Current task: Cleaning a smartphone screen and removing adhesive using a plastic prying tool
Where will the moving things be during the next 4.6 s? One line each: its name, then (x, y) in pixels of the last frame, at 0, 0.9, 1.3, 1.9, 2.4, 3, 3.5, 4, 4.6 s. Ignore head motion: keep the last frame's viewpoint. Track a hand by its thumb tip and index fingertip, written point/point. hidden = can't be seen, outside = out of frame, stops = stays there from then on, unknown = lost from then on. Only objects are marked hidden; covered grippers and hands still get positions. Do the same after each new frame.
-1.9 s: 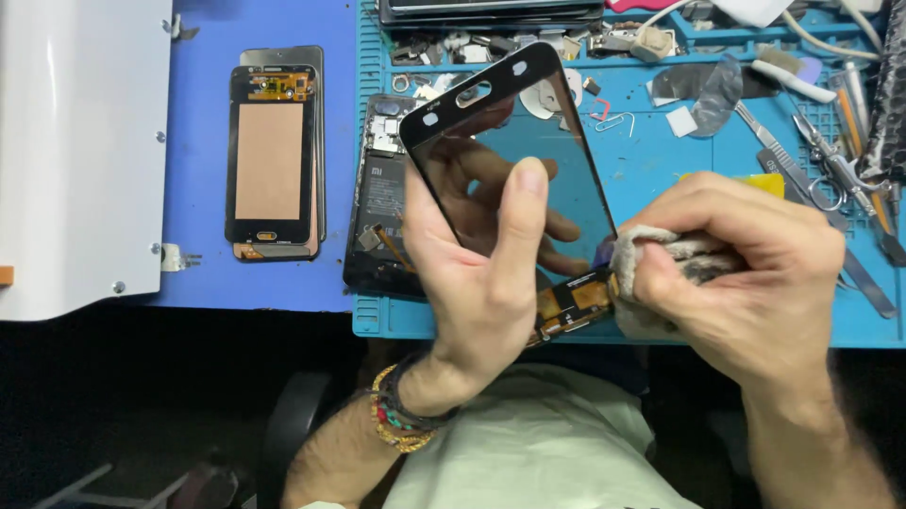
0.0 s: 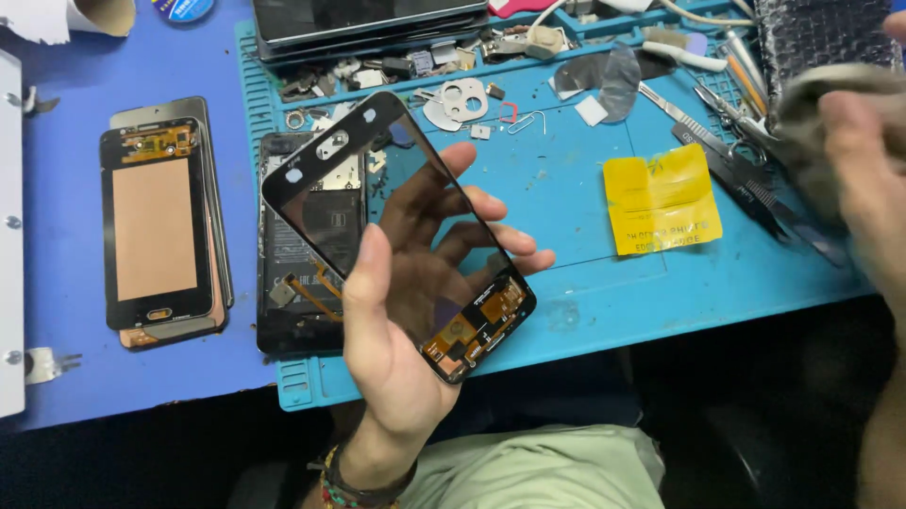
black-framed transparent phone screen: (401, 236) (428, 263) (401, 229) (402, 243) (407, 257) (396, 220) (399, 231) (417, 259) (352, 249)
gray cleaning cloth: (828, 134) (777, 149) stops
thin yellow plastic sheet: (661, 201) (744, 204) (670, 305) (628, 317) (600, 312) (627, 253) (647, 271) (625, 254) (602, 258)
left hand: (370, 231)/(467, 158) (454, 257)/(493, 177) (447, 243)/(476, 156) (414, 245)/(457, 167) (413, 237)/(457, 161) (420, 219)/(465, 143) (423, 233)/(467, 157) (441, 247)/(477, 173) (275, 283)/(383, 161)
right hand: (838, 105)/(836, 70) (708, 207)/(697, 177) (704, 335)/(660, 305) (643, 351)/(615, 295) (611, 321)/(594, 268) (628, 279)/(577, 226) (643, 252)/(600, 234) (571, 263)/(564, 249) (543, 269)/(539, 250)

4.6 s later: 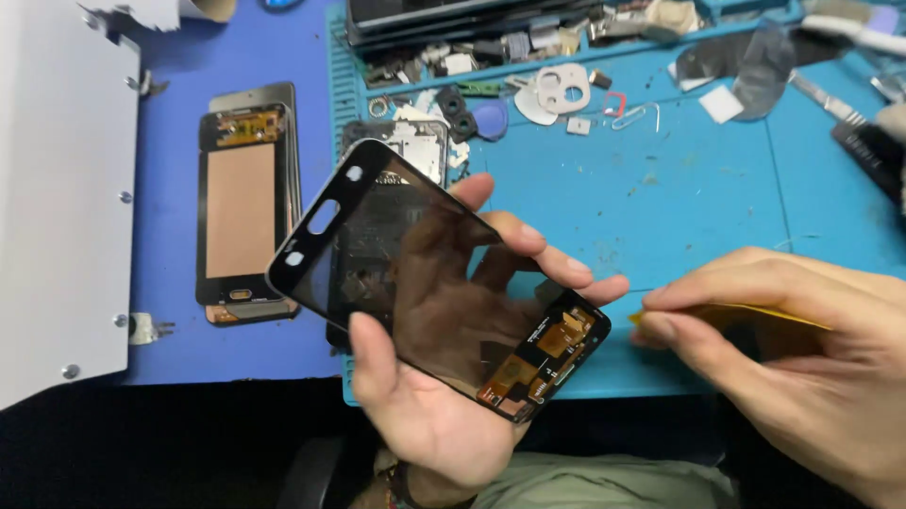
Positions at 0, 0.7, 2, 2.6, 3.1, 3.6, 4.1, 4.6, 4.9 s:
black-framed transparent phone screen: (439, 283) (442, 285) (465, 296) (459, 288) (457, 287) (448, 295) (443, 304) (442, 315) (447, 316)
thin yellow plastic sheet: (736, 317) (728, 335) (725, 330) (753, 317) (772, 317) (696, 330) (693, 334) (706, 348) (703, 352)
left hand: (359, 315)/(479, 187) (332, 323)/(492, 198) (381, 350)/(528, 216) (353, 304)/(485, 202) (355, 310)/(493, 206) (352, 334)/(490, 208) (364, 367)/(498, 224) (376, 393)/(507, 240) (383, 395)/(518, 242)
right hand: (654, 319)/(650, 295) (653, 341)/(639, 345) (650, 333)/(647, 335) (691, 315)/(711, 288) (717, 333)/(768, 315) (671, 339)/(662, 311) (659, 335)/(664, 316) (665, 344)/(671, 327) (664, 348)/(669, 328)

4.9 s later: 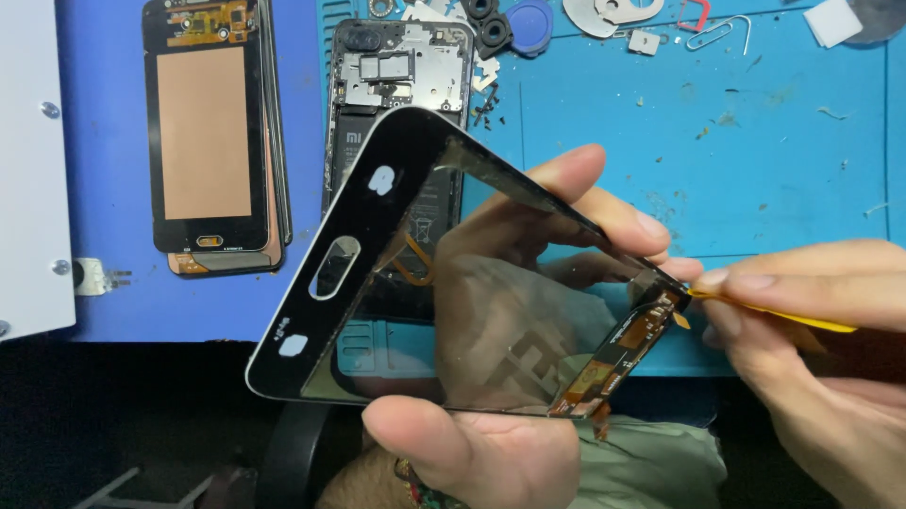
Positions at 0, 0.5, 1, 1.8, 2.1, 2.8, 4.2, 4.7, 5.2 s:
black-framed transparent phone screen: (474, 280) (481, 310) (479, 285) (494, 303) (489, 291) (489, 225) (479, 246) (489, 269) (492, 310)
thin yellow plastic sheet: (779, 315) (765, 326) (772, 327) (772, 333) (770, 341) (827, 306) (829, 356) (810, 341) (798, 339)
left hand: (382, 416)/(576, 165) (404, 443)/(602, 191) (392, 419)/(587, 193) (414, 437)/(605, 201) (399, 424)/(592, 193) (339, 235)/(553, 103) (361, 337)/(584, 146) (402, 384)/(591, 174) (564, 331)/(595, 308)
right hand: (724, 305)/(739, 283) (697, 317)/(734, 297) (707, 319)/(736, 290) (700, 322)/(745, 294) (689, 312)/(730, 302) (727, 382)/(817, 255) (707, 322)/(692, 297) (698, 302)/(678, 285) (690, 296)/(685, 283)

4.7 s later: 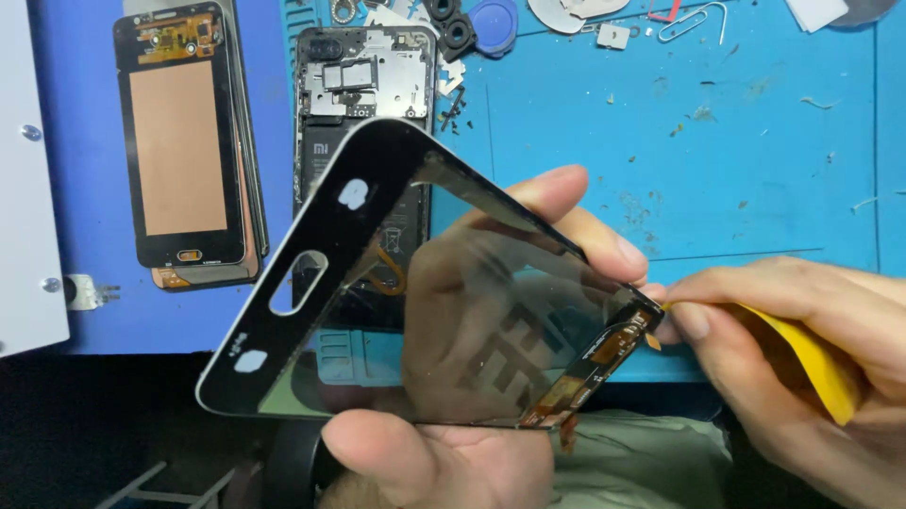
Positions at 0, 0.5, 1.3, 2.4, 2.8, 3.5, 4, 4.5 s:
black-framed transparent phone screen: (442, 290) (473, 316) (482, 344) (446, 257) (471, 279) (473, 269) (437, 280) (450, 308)
thin yellow plastic sheet: (793, 346) (781, 344) (778, 351) (867, 276) outside outside (845, 303) (856, 339)
left hand: (343, 419)/(555, 182) (544, 338)/(578, 312) (452, 400)/(516, 338) (325, 380)/(523, 135) (365, 415)/(553, 145) (360, 402)/(564, 148) (312, 387)/(511, 152) (343, 414)/(520, 187)
right hand: (679, 307)/(659, 288) (671, 299)/(666, 286) (673, 296)/(672, 280) outside/(865, 229) (873, 227)/outside (801, 235)/(834, 216) (717, 280)/(725, 224) (699, 305)/(737, 295)

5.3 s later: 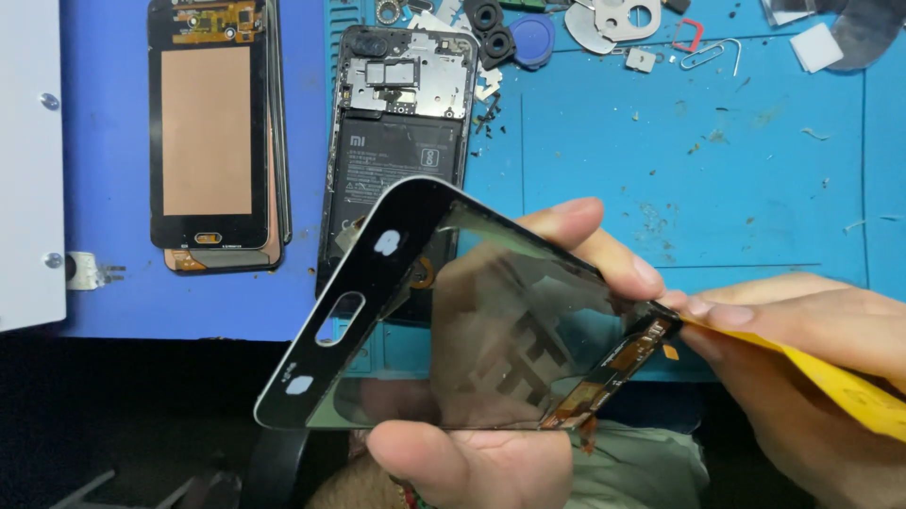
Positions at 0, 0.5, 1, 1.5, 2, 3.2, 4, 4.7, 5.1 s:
black-framed transparent phone screen: (477, 325) (477, 296) (475, 281) (491, 277) (488, 282) (491, 259) (493, 276) (519, 272) (531, 278)
thin yellow plastic sheet: (807, 368) (804, 359) (809, 365) (826, 361) (834, 364) (862, 353) (834, 381) (855, 374) (864, 360)
left hand: (385, 439)/(575, 222) (385, 408)/(600, 207) (382, 378)/(585, 194) (375, 353)/(600, 184) (369, 366)/(599, 181) (362, 333)/(588, 148) (511, 317)/(546, 219) (534, 317)/(583, 226) (543, 328)/(586, 233)
right hand: (684, 333)/(719, 317) (680, 328)/(705, 321) (682, 326)/(708, 321) (698, 328)/(736, 323) (698, 319)/(738, 319) (740, 312)/(782, 315) (691, 327)/(732, 306) (700, 305)/(758, 312) (698, 300)/(757, 299)

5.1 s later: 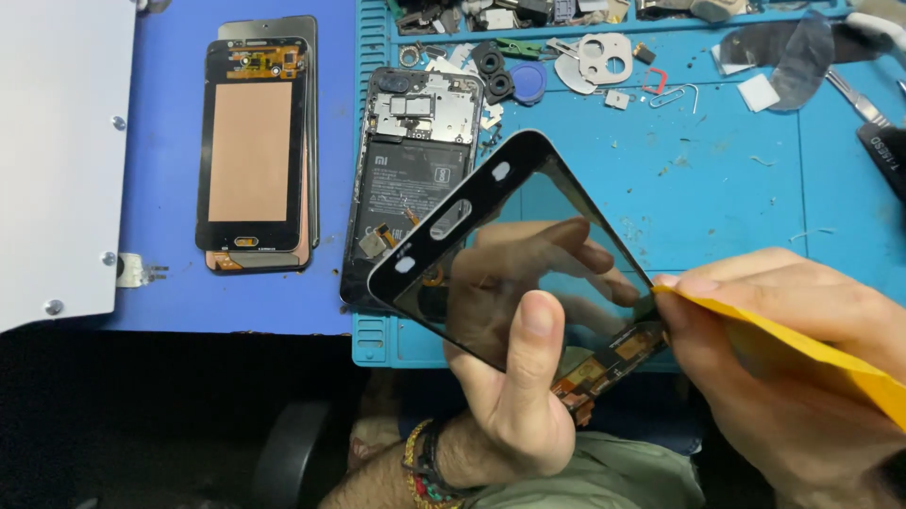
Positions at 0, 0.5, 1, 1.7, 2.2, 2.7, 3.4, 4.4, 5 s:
black-framed transparent phone screen: (521, 273) (526, 269) (537, 275) (545, 282) (569, 280) (561, 276) (573, 284) (566, 288) (590, 312)
thin yellow plastic sheet: (793, 346) (787, 374) (781, 402) (797, 361) (820, 322) (818, 335) (820, 322) (827, 336) (860, 347)
left hand: (531, 306)/(563, 241) (550, 310)/(587, 237) (556, 315)/(598, 247) (562, 318)/(608, 256) (588, 320)/(632, 254) (588, 315)/(626, 242) (590, 322)/(635, 254) (586, 288)/(638, 232) (615, 316)/(675, 248)

